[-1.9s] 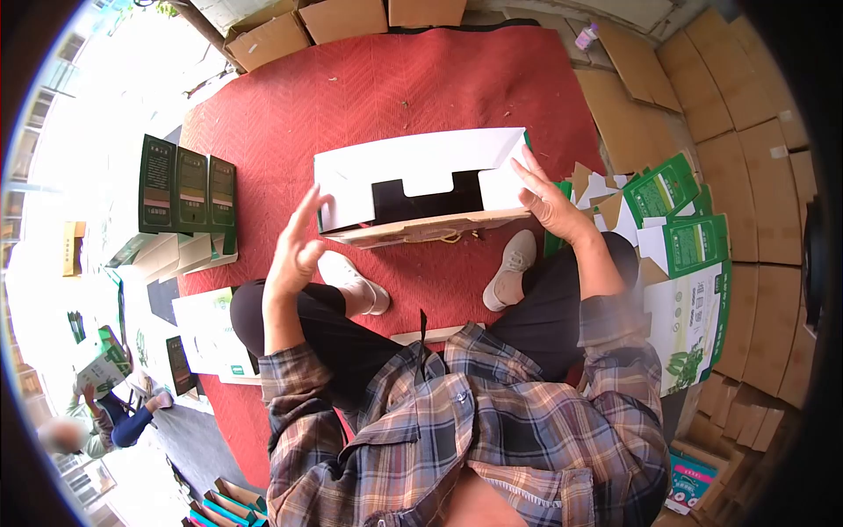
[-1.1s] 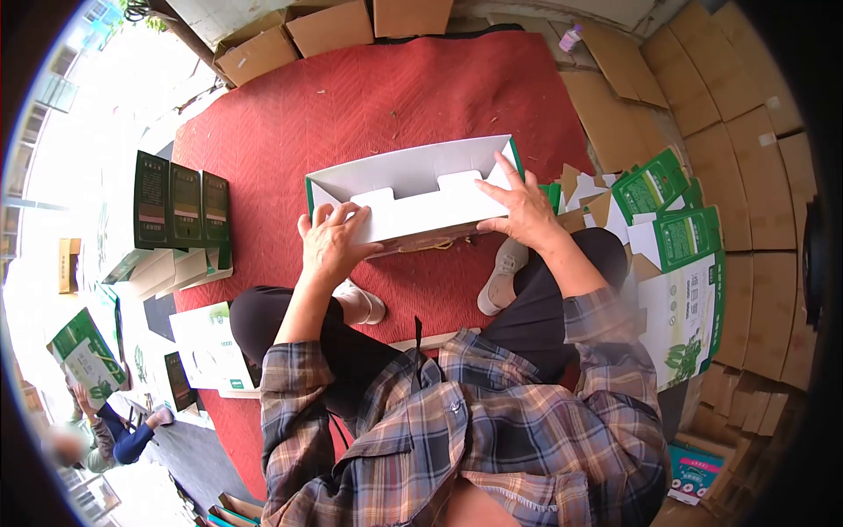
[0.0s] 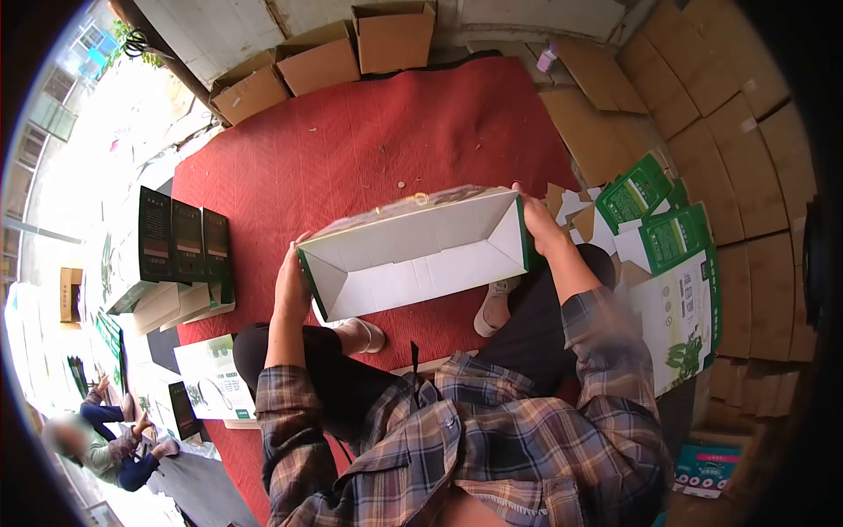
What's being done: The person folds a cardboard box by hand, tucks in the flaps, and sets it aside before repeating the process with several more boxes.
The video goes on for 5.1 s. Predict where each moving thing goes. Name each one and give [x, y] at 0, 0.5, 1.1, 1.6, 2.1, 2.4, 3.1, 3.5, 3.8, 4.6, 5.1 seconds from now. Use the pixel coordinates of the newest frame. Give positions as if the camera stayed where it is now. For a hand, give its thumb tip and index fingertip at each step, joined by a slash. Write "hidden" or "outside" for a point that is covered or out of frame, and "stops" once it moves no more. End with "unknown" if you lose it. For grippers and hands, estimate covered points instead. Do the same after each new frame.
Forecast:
green and white cardboard gift box: [415, 253] [408, 197] [401, 215] [401, 213] [398, 214] [398, 213] [393, 212] [393, 209] [389, 211] [221, 170] [143, 419]
left hand: [289, 239]/[315, 236] [307, 249]/[319, 242] [309, 226]/[303, 216] [348, 247]/[326, 211] [361, 244]/[348, 227] [347, 226]/[341, 223] [375, 262]/[369, 220] [376, 262]/[369, 213] [368, 264]/[363, 221] [248, 239]/[225, 219] [187, 460]/[185, 442]
right hand: [515, 179]/[499, 190] [511, 198]/[501, 191] [507, 185]/[498, 187] [479, 206]/[480, 176] [459, 192]/[466, 187] [456, 194]/[463, 174] [458, 229]/[447, 197] [459, 235]/[444, 188] [463, 232]/[443, 187] [582, 195]/[585, 181] [589, 244]/[580, 240]

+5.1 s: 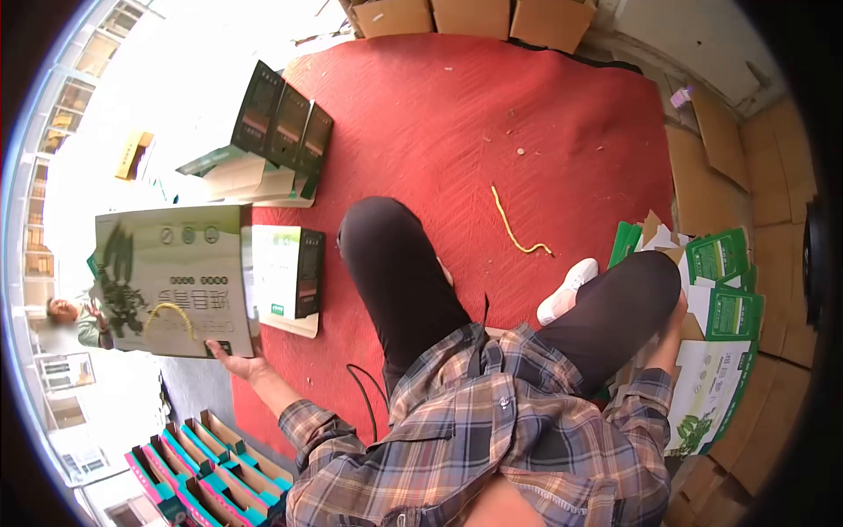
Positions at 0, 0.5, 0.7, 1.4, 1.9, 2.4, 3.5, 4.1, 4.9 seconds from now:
green and white cardboard gift box: [178, 281] [241, 274] [235, 263] [252, 264] stops
green and white cardboard gift box: [709, 375] [709, 375] [709, 375] [709, 375] [703, 373] [702, 370] [654, 168] [568, 198] [538, 157]
left hand: [207, 338]/[212, 319] [240, 318]/[253, 303] [248, 308]/[257, 307] [312, 211]/[311, 197] [473, 253]/[479, 234] [469, 249]/[473, 229] [499, 193]/[476, 132] [430, 160]/[426, 160] [414, 159]/[412, 154]
right hand: [672, 281]/[665, 275] [662, 295]/[660, 293] [657, 300]/[655, 300] [688, 328]/[688, 325] [679, 431]/[671, 438] [679, 435]/[669, 429] [742, 263]/[740, 244] [671, 192]/[646, 206] [527, 241]/[528, 235]

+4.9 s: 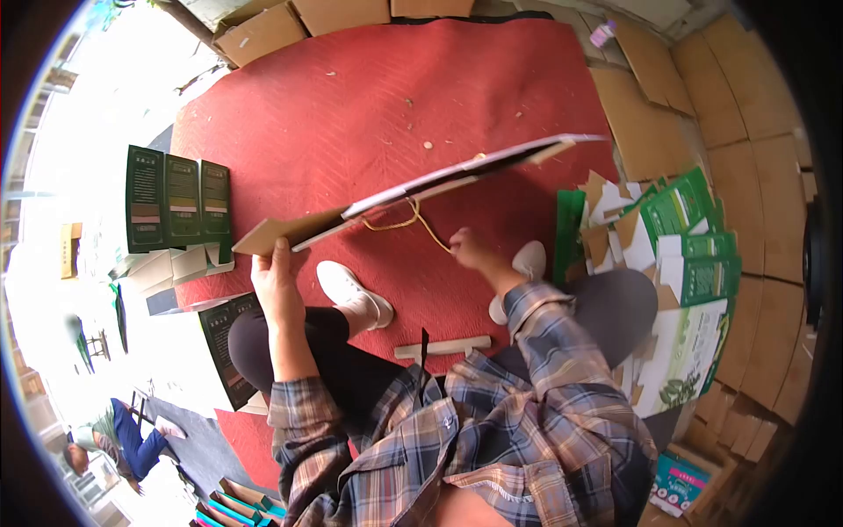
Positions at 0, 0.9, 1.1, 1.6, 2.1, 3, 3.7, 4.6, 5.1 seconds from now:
green and white cardboard gift box: [415, 191] [358, 215] [330, 237] [323, 256] [342, 244] [395, 228] [435, 259] [478, 246] [425, 254]
loose yellow cord: [432, 235] [491, 242] hidden hidden hidden hidden hidden hidden hidden
left hand: [278, 236]/[278, 225] [278, 232]/[280, 223] [278, 230]/[279, 222] [277, 230]/[279, 223] [276, 230]/[277, 227] [300, 249]/[294, 233] [289, 242]/[272, 225] [354, 241]/[338, 220] [375, 273]/[345, 220]
right hand: [451, 249]/[452, 240] [515, 236]/[520, 231] [601, 205]/[606, 209] [582, 418]/[580, 420] [632, 335]/[627, 333] [518, 162]/[544, 125] [560, 217]/[562, 165] [567, 211]/[567, 163] [529, 242]/[535, 177]

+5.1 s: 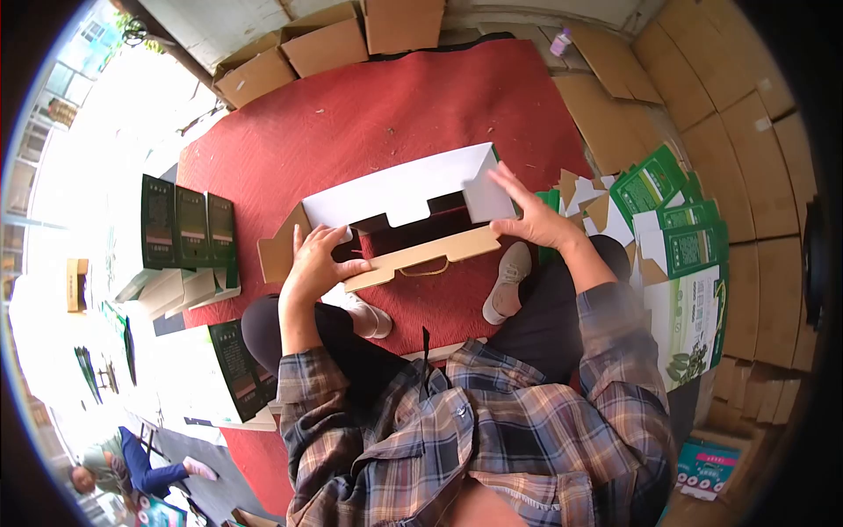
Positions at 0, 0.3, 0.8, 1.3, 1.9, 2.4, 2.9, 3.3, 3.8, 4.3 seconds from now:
green and white cardboard gift box: [402, 221] [395, 218] [402, 215] [410, 210] [409, 217] [415, 218] [408, 189] [413, 224] [417, 233] [413, 233]
left hand: [369, 263]/[341, 223] [298, 239]/[275, 215] [349, 242]/[326, 211] [378, 250]/[366, 218] [379, 254]/[366, 225] [317, 231]/[315, 220] [275, 236]/[304, 223] [323, 253]/[326, 243] [338, 248]/[338, 239] [356, 250]/[343, 235]
right hand: [496, 218]/[497, 168] [495, 222]/[490, 175] [486, 187]/[483, 167] [462, 230]/[462, 185] [465, 233]/[469, 198] [513, 167]/[507, 184] [530, 162]/[516, 168] [504, 210]/[498, 201] [492, 209]/[487, 197] [482, 224]/[485, 197]

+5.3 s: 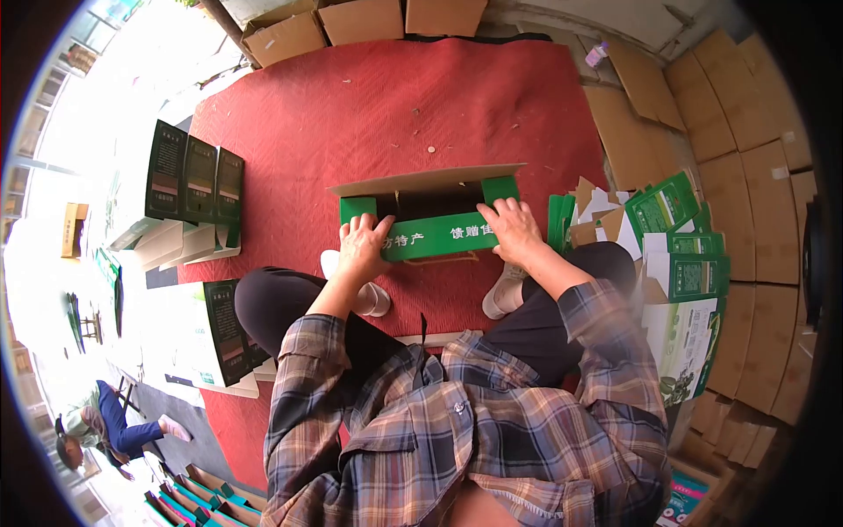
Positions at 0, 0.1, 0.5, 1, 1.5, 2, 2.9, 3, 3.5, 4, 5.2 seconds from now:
green and white cardboard gift box: [431, 215] [430, 217] [429, 211] [430, 205] [285, 102] [115, 324] [173, 342] [169, 344] [161, 347] stops
green and white cardboard gift box: [680, 336] [680, 336] [680, 336] [680, 336] [680, 336] [680, 336] [680, 336] [680, 336] [680, 336] [680, 336] [720, 330]
left hand: [388, 256]/[391, 214] [391, 257]/[392, 210] [383, 243]/[387, 210] [395, 253]/[389, 219] [287, 208]/[257, 181] [129, 378]/[131, 363] [186, 394]/[191, 388] [190, 391]/[192, 390] [175, 296]/[160, 289] [381, 241]/[383, 218] [389, 243]/[391, 222]
right hand: [499, 242]/[483, 203] [495, 245]/[481, 202] [491, 245]/[478, 194] [489, 225]/[490, 169] [616, 164]/[619, 142] [632, 238]/[632, 229] [607, 289]/[611, 283] [606, 292]/[611, 287] [630, 289]/[631, 288] [650, 383]/[654, 390] [701, 416]/[689, 398]

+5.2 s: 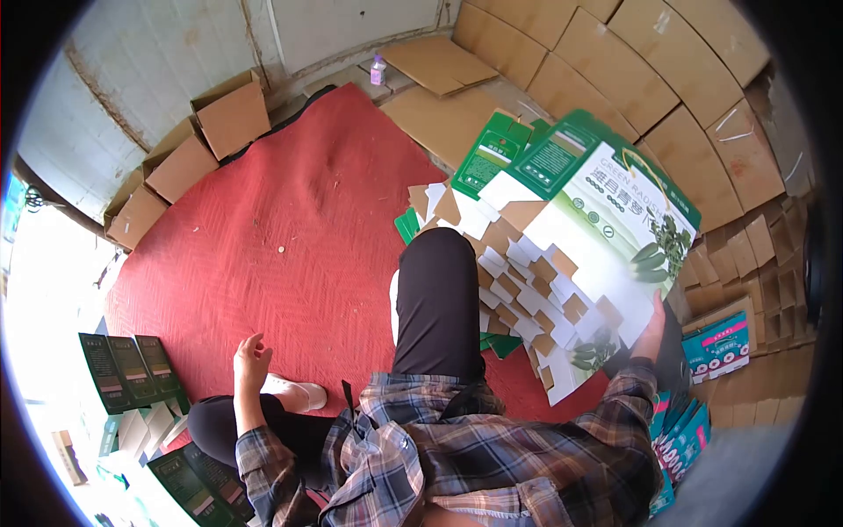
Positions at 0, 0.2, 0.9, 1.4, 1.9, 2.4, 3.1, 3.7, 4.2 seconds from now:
green and white cardboard gift box: [603, 211] [602, 186] [294, 211] [280, 300] [282, 288] [289, 303] stops
left hand: [268, 348]/[260, 331] [265, 349]/[257, 332] [191, 349]/[197, 331] [183, 372]/[168, 359] [212, 357]/[209, 352] [188, 365]/[200, 356] [201, 371]/[197, 357] [191, 372]/[163, 363] [226, 337]/[219, 323]
right hand: [660, 286]/[635, 282] [664, 268]/[638, 263] [431, 162]/[412, 155] [353, 205]/[337, 205] [368, 170]/[359, 188] [333, 198]/[347, 198] [307, 208]/[306, 208] [326, 221]/[314, 210] [333, 226]/[314, 223]

